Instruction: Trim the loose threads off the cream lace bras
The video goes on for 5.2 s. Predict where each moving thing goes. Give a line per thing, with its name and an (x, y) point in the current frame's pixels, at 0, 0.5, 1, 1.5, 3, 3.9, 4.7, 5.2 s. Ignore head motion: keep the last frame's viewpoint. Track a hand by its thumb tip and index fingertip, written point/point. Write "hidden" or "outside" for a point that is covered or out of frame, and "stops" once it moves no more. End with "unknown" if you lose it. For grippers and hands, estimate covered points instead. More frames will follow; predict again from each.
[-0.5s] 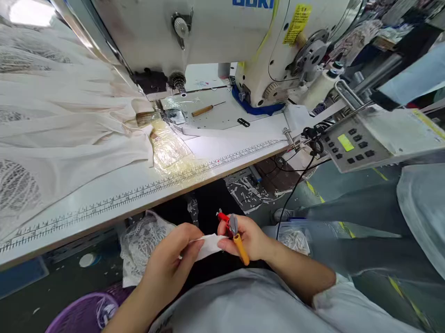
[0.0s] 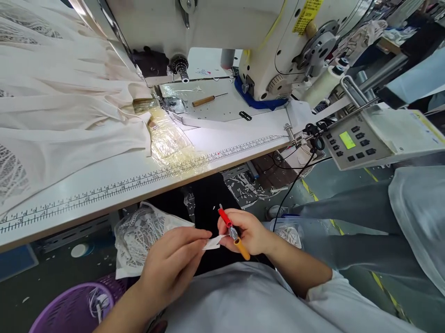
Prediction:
scissors with red and orange handles: (234, 234) (243, 230) (240, 236) (240, 236) (233, 230) (247, 226) (251, 217) (234, 229)
cream lace bra: (149, 239) (141, 241) (134, 245) (132, 246) (162, 240) (158, 239) (161, 236) (168, 234)
left hand: (199, 250)/(211, 248) (207, 226)/(205, 234) (205, 226)/(201, 231) (205, 227)/(199, 233) (210, 234)/(207, 242) (216, 232)/(214, 236) (214, 227)/(210, 231) (206, 233)/(207, 226)
right hand: (219, 244)/(227, 240) (237, 258)/(248, 239) (233, 262)/(252, 241) (232, 263)/(252, 244) (210, 246)/(223, 229) (242, 257)/(253, 226) (242, 245)/(251, 223) (213, 235)/(223, 228)

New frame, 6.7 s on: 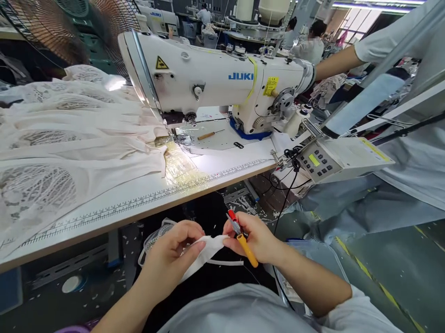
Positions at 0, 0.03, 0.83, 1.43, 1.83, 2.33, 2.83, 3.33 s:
scissors with red and orange handles: (239, 235) (240, 235) (251, 222) (234, 224) (231, 226) (234, 222) (233, 227) (238, 227)
cream lace bra: (174, 246) (174, 247) (177, 254) (164, 246) (166, 247) (168, 244) (177, 238) (201, 236)
left hand: (204, 240)/(203, 245) (204, 240)/(203, 247) (201, 234)/(200, 239) (206, 233)/(208, 240) (210, 231)/(213, 233) (211, 231)/(217, 239) (211, 225)/(213, 233) (200, 224)/(195, 228)
right hand: (221, 243)/(229, 236) (222, 244)/(228, 235) (235, 230)/(239, 230) (221, 233)/(224, 230) (218, 229)/(227, 230) (216, 236)/(226, 229) (221, 230)/(227, 228) (226, 228)/(233, 227)

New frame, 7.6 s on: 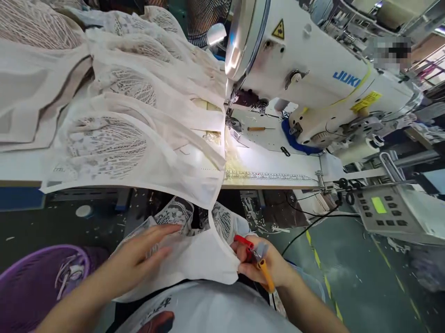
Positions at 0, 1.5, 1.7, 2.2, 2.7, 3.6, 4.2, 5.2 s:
scissors with red and orange handles: (258, 258) (234, 234) (235, 221) (256, 231) (251, 245) (255, 236) (242, 254) (260, 230)
cream lace bra: (188, 252) hidden (188, 257) (213, 242) (205, 244) (204, 247) (216, 234) (209, 249)
right hand: (239, 273)/(244, 264) (228, 259)/(240, 241) (229, 239)/(225, 238) (239, 245)/(243, 237) (238, 249)/(247, 248) (238, 242)/(241, 238) (231, 252)/(243, 254) (235, 236)/(243, 218)

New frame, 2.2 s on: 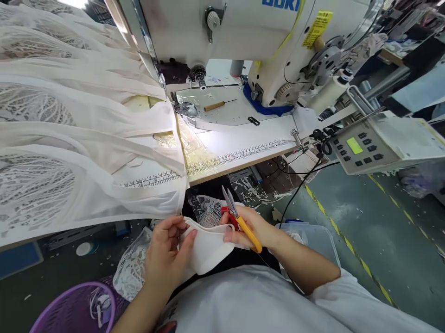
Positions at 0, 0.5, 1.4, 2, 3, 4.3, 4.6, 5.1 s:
scissors with red and orange handles: (238, 219) (238, 234) (237, 225) (227, 249) (229, 225) (218, 228) (222, 228) (225, 224)
cream lace bra: (195, 248) (188, 253) (184, 258) (191, 241) (169, 271) (175, 259) (180, 251) (186, 241)
left hand: (193, 231)/(179, 219) (195, 231)/(193, 229) (185, 244)/(186, 243) (203, 259)/(211, 246) (176, 233)/(170, 241) (173, 245)/(169, 243) (181, 243)/(177, 240) (189, 237)/(187, 239)
right hand: (222, 241)/(227, 230) (225, 242)/(235, 237) (219, 239)/(224, 232) (214, 251)/(227, 248) (198, 244)/(206, 220) (194, 239)/(205, 236) (202, 237)/(209, 231) (207, 233)/(210, 226)

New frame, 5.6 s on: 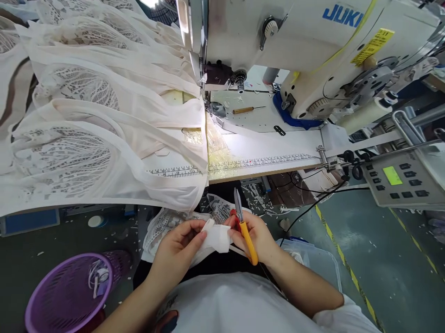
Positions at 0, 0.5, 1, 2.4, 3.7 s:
scissors with red and orange handles: (243, 227) (248, 228) (247, 230) (258, 236) (242, 240)
left hand: (210, 233)/(209, 229) (217, 235)/(212, 237) (219, 236)/(217, 232) (219, 243)/(216, 249) (211, 236)/(204, 235)
right hand: (226, 236)/(231, 232) (229, 242)/(236, 234) (228, 241)/(235, 232) (264, 250)/(262, 254) (221, 240)/(226, 233)

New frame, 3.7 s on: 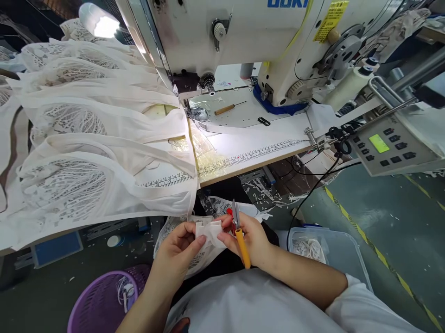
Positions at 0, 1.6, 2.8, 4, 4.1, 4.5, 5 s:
scissors with red and orange handles: (238, 235) (245, 237) (256, 221) (263, 223) (263, 223) (262, 212) (228, 204)
cream lace bra: (202, 240) (202, 241) (205, 237) (207, 240) (206, 240) (207, 236) (196, 226)
left hand: (207, 236)/(202, 236) (204, 240)/(201, 237) (215, 218)/(213, 226) (224, 220)/(223, 230) (223, 220)/(222, 230) (222, 216)/(221, 226) (192, 184)/(192, 183)
right hand: (218, 238)/(224, 231) (226, 237)/(233, 238) (242, 225)/(246, 225) (262, 251)/(278, 227) (260, 252)/(277, 227) (254, 230)/(272, 221) (219, 205)/(223, 203)

